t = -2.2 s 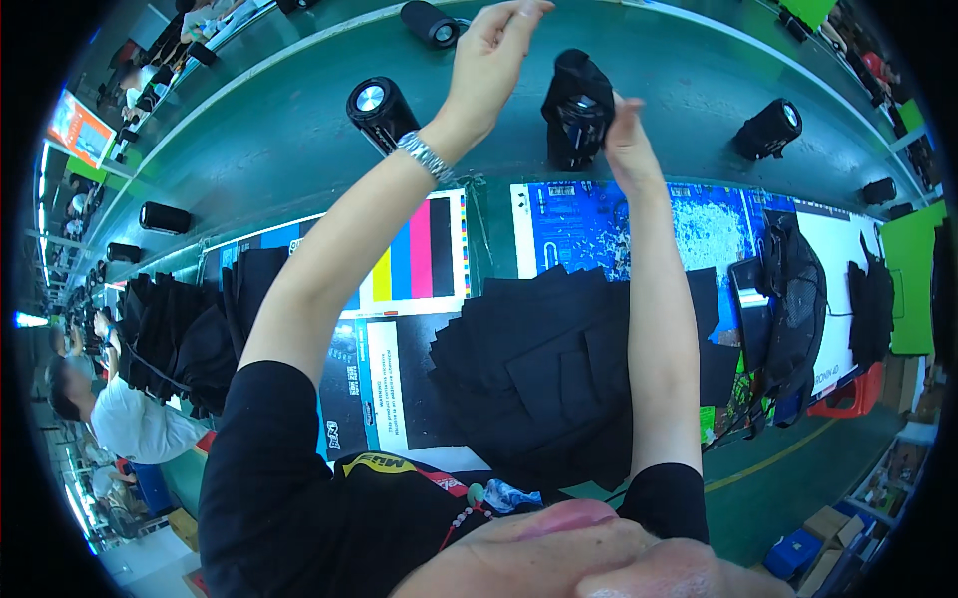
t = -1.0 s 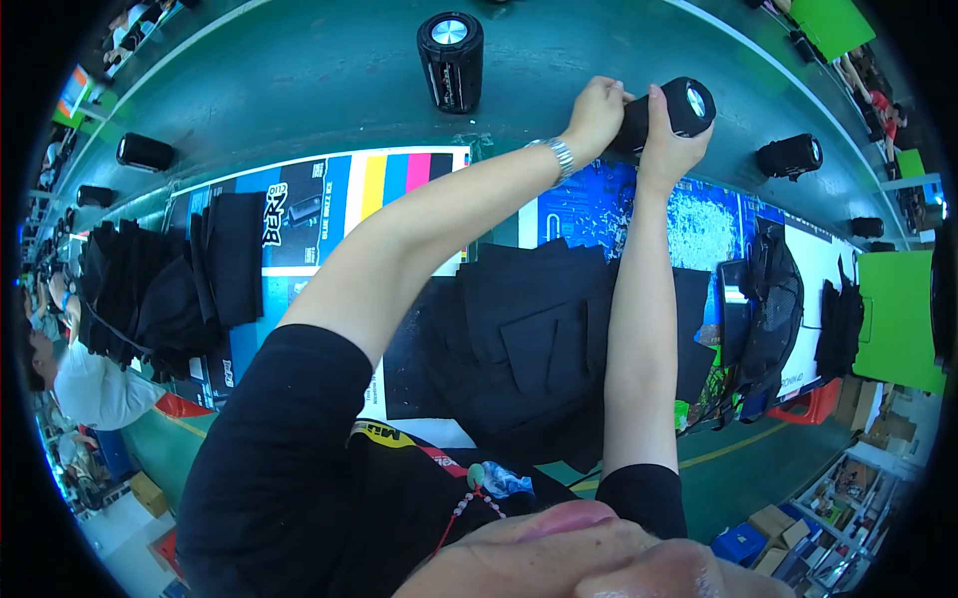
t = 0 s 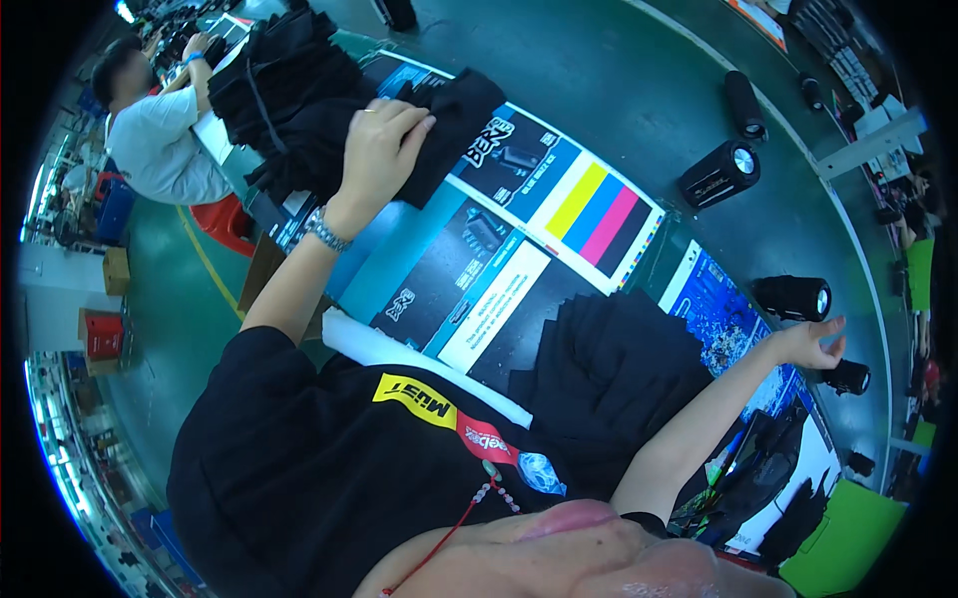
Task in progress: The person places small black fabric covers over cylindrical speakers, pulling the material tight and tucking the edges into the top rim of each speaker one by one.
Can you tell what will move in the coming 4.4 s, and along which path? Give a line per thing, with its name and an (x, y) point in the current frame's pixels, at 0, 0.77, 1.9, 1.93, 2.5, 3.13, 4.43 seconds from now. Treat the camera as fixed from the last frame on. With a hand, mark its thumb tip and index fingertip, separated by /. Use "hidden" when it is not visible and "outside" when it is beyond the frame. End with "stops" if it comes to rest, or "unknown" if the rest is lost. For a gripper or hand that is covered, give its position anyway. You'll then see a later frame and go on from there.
black cylindrical speaker: (720, 173) (720, 173) (720, 173) (720, 173) (736, 189) (736, 194) (789, 209)
black fabric cover: (442, 120) (662, 193) (751, 163) (744, 162) (724, 172) (709, 199) (777, 180)
left hand: (431, 127)/(425, 117) (676, 144)/(699, 148) (750, 128)/(748, 139) (743, 125)/(740, 137) (764, 138)/(755, 157) (712, 166)/(712, 164) (729, 157)/(721, 148)
right hand: (843, 312)/(841, 329) (702, 196)/(698, 184) (775, 176)/(774, 172) (768, 170)/(765, 165) (744, 180)/(736, 178) (743, 211)/(740, 210) (756, 189)/(766, 178)

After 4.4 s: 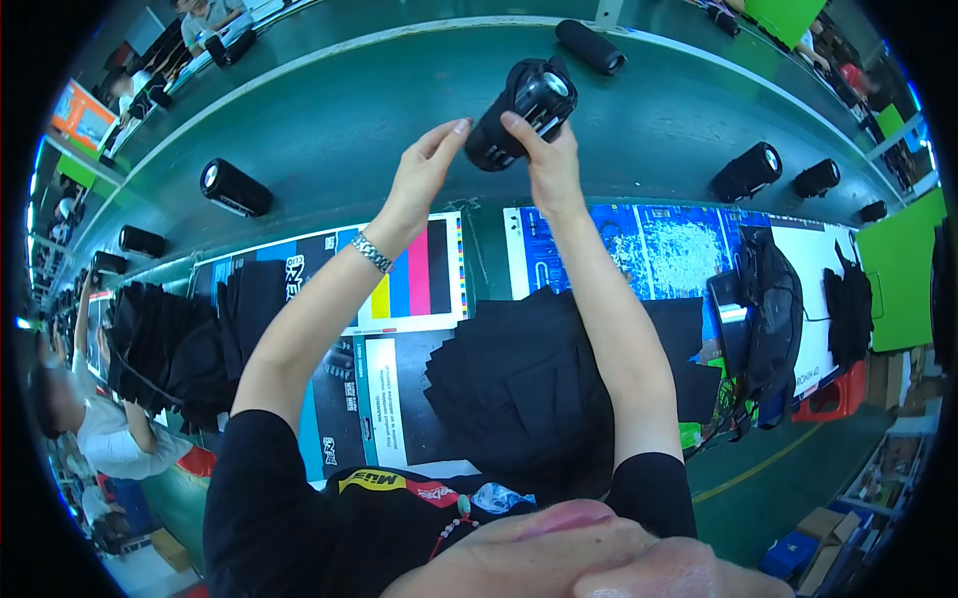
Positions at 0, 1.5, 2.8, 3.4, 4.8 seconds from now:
black cylindrical speaker: (521, 115) (539, 135) (577, 140) (552, 163) (552, 163)
black fabric cover: (524, 90) (540, 109) (576, 144) (548, 170) (548, 170)
black fabric cover: hidden hidden (253, 313) (322, 239) (335, 268)
left hand: (456, 122)/(457, 116) (511, 71)/(549, 92) (247, 315)/(234, 312) (271, 228)/(291, 217) (306, 245)/(320, 251)
right hand: (504, 120)/(516, 97) (578, 90)/(549, 89) (605, 106)/(634, 98) (324, 188)/(320, 187) (359, 233)/(365, 230)

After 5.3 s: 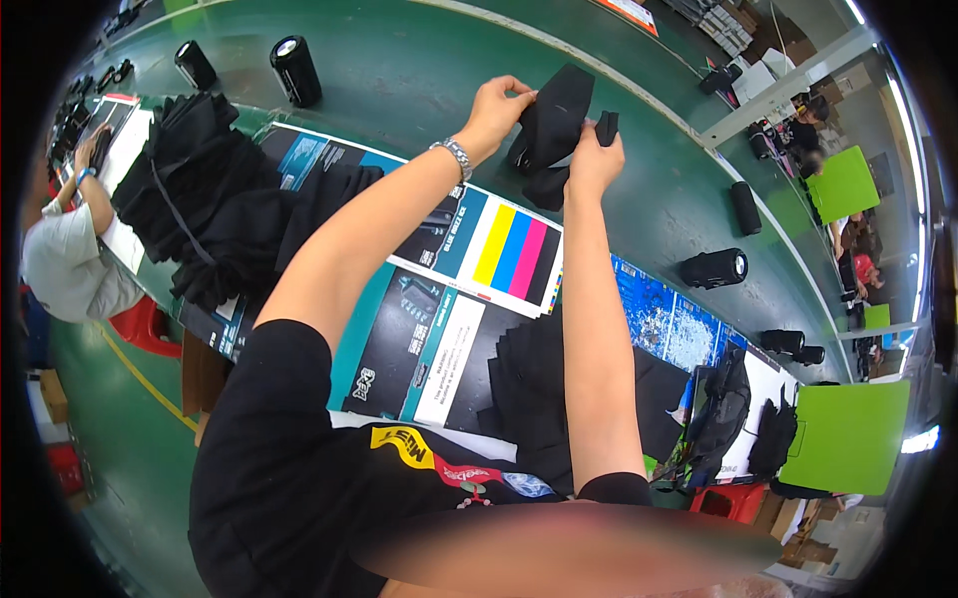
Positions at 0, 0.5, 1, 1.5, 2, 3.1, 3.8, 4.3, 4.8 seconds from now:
black cylindrical speaker: (527, 151) (527, 151) (545, 145) (584, 166) (609, 146) (620, 168) (623, 186) (643, 208) (643, 208)
black fabric cover: (555, 115) (559, 130) (535, 149) (577, 170) (639, 146) (630, 145) (617, 193) (636, 211) (636, 211)
black fabric cover: (549, 185) (580, 209) (570, 225) (566, 224) (563, 222) (603, 252) (627, 165) (682, 230) (498, 225)
left hand: (532, 94)/(532, 97) (552, 97)/(545, 116) (549, 135)/(543, 130) (579, 131)/(570, 123) (551, 111)/(552, 119) (608, 148)/(602, 134) (599, 132)/(608, 156) (558, 129)/(565, 143) (504, 202)/(504, 194)
right hand: (585, 118)/(585, 122) (585, 142)/(580, 147) (582, 163)/(578, 172) (588, 186)/(589, 184) (612, 145)/(595, 154) (567, 191)/(602, 156) (616, 150)/(607, 156) (727, 205)/(703, 189) (571, 170)/(520, 154)

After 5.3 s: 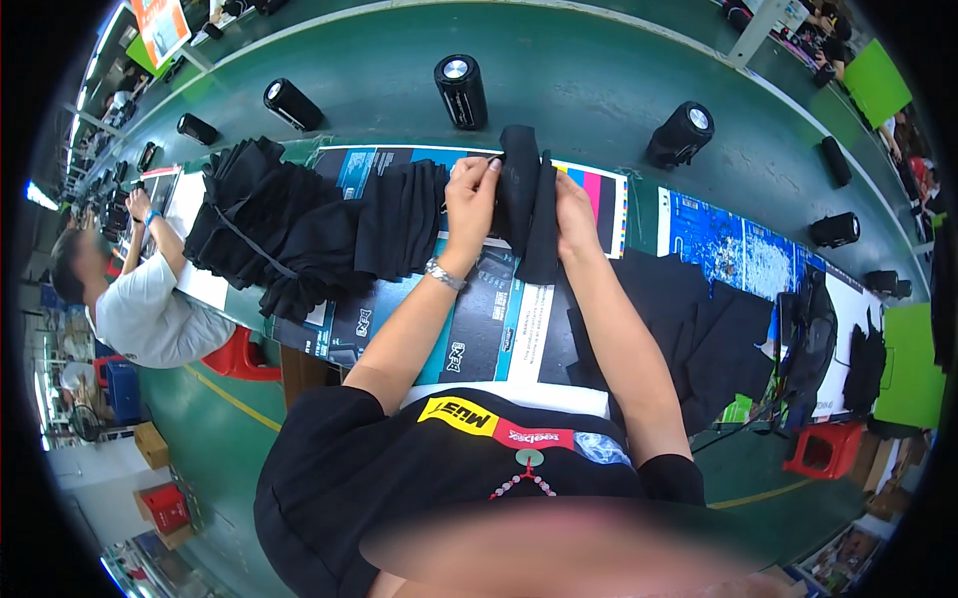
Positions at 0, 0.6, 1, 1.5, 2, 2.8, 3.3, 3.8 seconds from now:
black cylindrical speaker: (461, 93) (461, 93) (461, 93) (461, 93) (515, 108) (567, 110) (569, 112) (572, 97)
black fabric cover: (518, 191) (491, 191) (492, 204) (518, 88) (533, 99) (565, 119) (560, 120) (611, 102)
black fabric cover: (542, 232) (547, 257) (561, 256) (545, 154) (554, 151) (601, 169) (600, 185) (578, 192)
left hand: (497, 168)/(501, 168) (460, 145)/(485, 144) (469, 157)/(489, 161) (486, 76)/(483, 75) (502, 79)/(508, 83) (565, 76)/(562, 88) (532, 56)/(557, 68) (501, 73)/(541, 60)
right hand: (546, 171)/(531, 165) (534, 167)/(513, 169) (529, 185)/(513, 173) (545, 69)/(544, 63) (553, 78)/(548, 79) (600, 111)/(593, 112) (595, 125)/(595, 126) (601, 94)/(593, 111)

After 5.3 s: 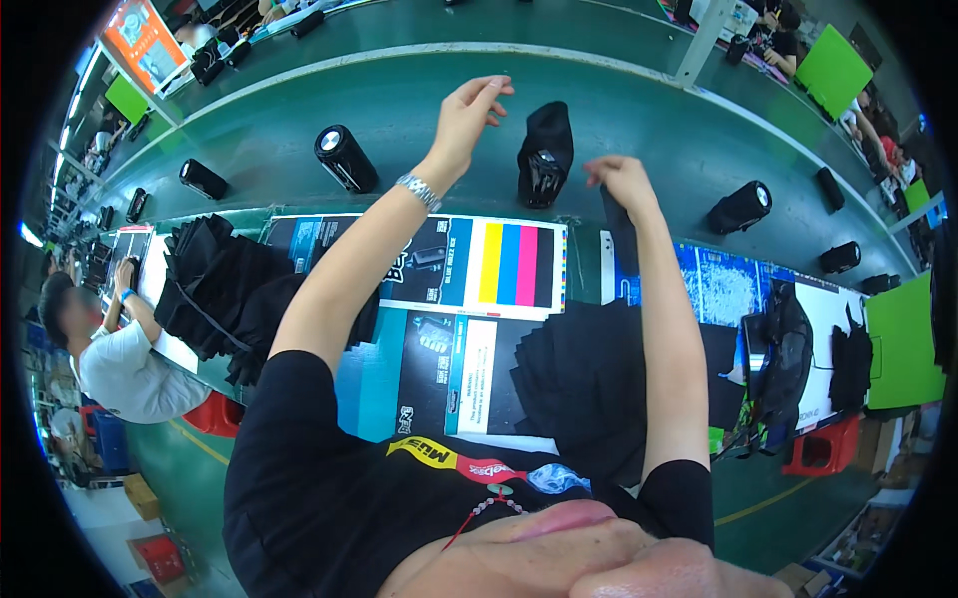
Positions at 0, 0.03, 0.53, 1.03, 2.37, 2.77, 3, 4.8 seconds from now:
black cylindrical speaker: (542, 170) (542, 170) (558, 178) (690, 187) stops
black cylindrical speaker: (346, 158) (346, 158) (346, 158) (346, 158) (346, 158) (346, 158) (346, 158) (473, 161)
black fabric cover: (548, 132) (548, 132) (556, 188) (685, 192) stops
black fabric cover: (618, 227) (616, 213) (628, 204) (642, 195) (413, 223) (411, 143) (431, 134) (485, 172)
left hand: (506, 87)/(514, 83) (507, 80)/(516, 80) (541, 125)/(568, 142) (510, 127)/(526, 136) (371, 207)/(393, 203) (386, 130)/(391, 130) (407, 116)/(413, 124) (467, 151)/(471, 140)
right hand: (585, 166)/(585, 161) (591, 154)/(590, 153) (580, 139)/(568, 148) (703, 140)/(677, 141) (441, 173)/(435, 171) (440, 118)/(445, 116) (458, 110)/(460, 112) (513, 168)/(513, 165)

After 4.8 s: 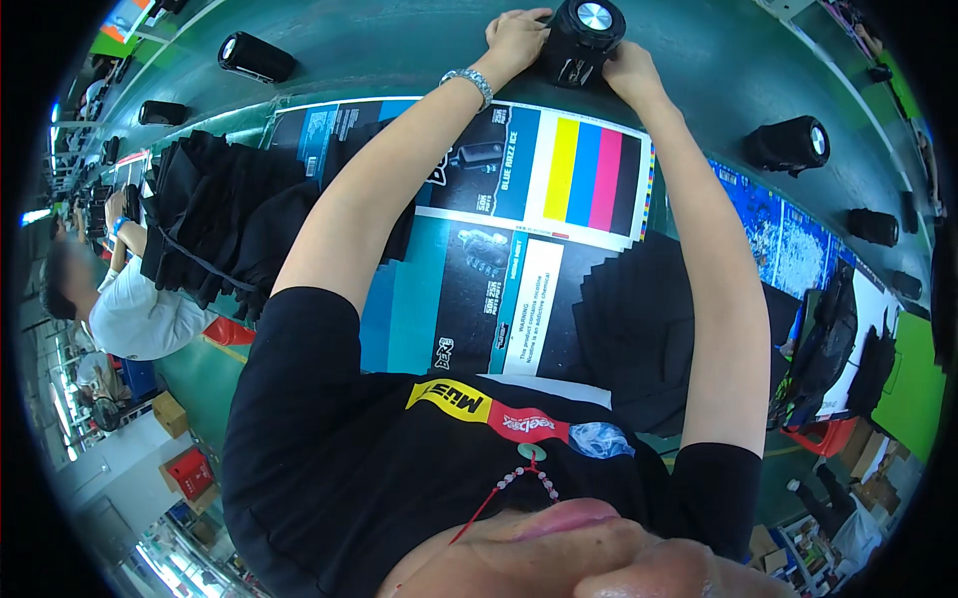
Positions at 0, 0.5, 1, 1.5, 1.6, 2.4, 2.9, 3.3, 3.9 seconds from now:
black cylindrical speaker: (579, 42) (581, 21) (682, 88) (727, 54) (675, 49) (794, 163) (829, 204) (703, 93) (717, 98)
black fabric cover: (569, 54) (533, 31) (595, 43) outside outside (620, 26) (651, 28) (679, 31) (675, 102)
left hand: (548, 26)/(554, 14) (562, 33)/(565, 25) (615, 31)/(587, 1) (501, 15)/(518, 23) (527, 5)/(543, 10) (637, 7)/(608, 17) (679, 31)/(657, 21) outside (667, 26)/(695, 62)
right hand: (605, 57)/(605, 54) (637, 80)/(633, 76) (624, 55)/(633, 65) (567, 26)/outside (573, 42)/(618, 3) (590, 62)/(645, 28) (639, 47)/(653, 44) (767, 66)/(694, 36) (706, 55)/(686, 48)

